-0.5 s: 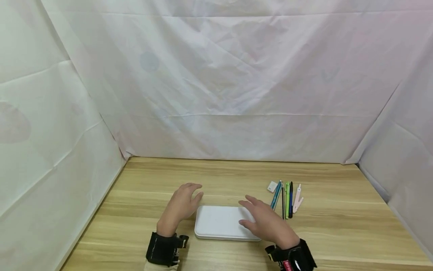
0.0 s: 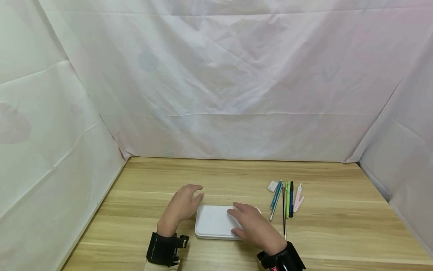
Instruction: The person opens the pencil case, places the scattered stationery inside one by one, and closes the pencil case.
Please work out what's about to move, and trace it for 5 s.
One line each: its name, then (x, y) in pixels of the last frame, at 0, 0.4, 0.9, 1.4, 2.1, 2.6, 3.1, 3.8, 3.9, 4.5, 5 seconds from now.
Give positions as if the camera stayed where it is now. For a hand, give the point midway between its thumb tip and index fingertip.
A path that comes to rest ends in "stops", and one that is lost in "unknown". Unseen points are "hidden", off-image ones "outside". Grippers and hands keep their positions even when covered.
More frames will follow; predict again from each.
white plastic pencil case: (228, 222) (228, 222) (229, 222) (229, 222) (234, 216) (236, 214) (237, 214) (237, 214) (237, 213) (237, 209) (236, 206)
left hand: (202, 193) (202, 194) (203, 195) (205, 198) (211, 206) (211, 211) (215, 217) (214, 213) (215, 213) (216, 208) (216, 204)
right hand: (230, 224) (226, 229) (224, 230) (224, 230) (230, 224) (233, 222) (235, 222) (235, 222) (235, 222) (235, 219) (236, 216)

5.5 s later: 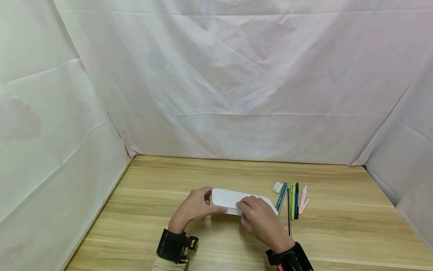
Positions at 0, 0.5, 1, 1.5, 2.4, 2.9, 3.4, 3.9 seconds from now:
white plastic pencil case: (243, 204) (243, 203) (242, 202) (242, 202) (241, 203) (241, 203) (241, 202) (247, 214)

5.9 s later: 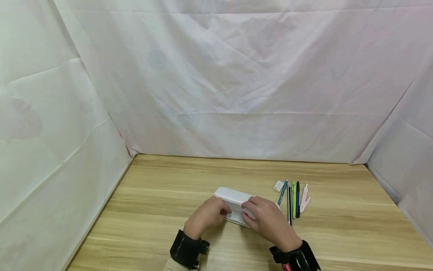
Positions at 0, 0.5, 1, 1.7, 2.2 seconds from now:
white plastic pencil case: (246, 208) (247, 208) (246, 208) (242, 202) (241, 200)
right hand: (242, 214) (252, 233) (251, 210) (247, 202) (245, 199)

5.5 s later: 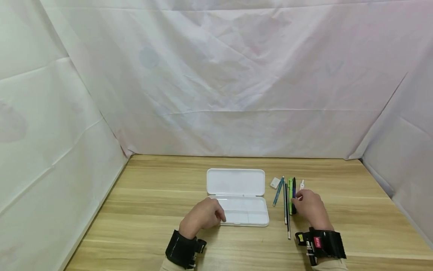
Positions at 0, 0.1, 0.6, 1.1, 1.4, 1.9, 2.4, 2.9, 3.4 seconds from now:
dark blue pen with black grip: (294, 195) (294, 195) (295, 195) (295, 196) (295, 196) (296, 196) (300, 195) (297, 184) (287, 182)

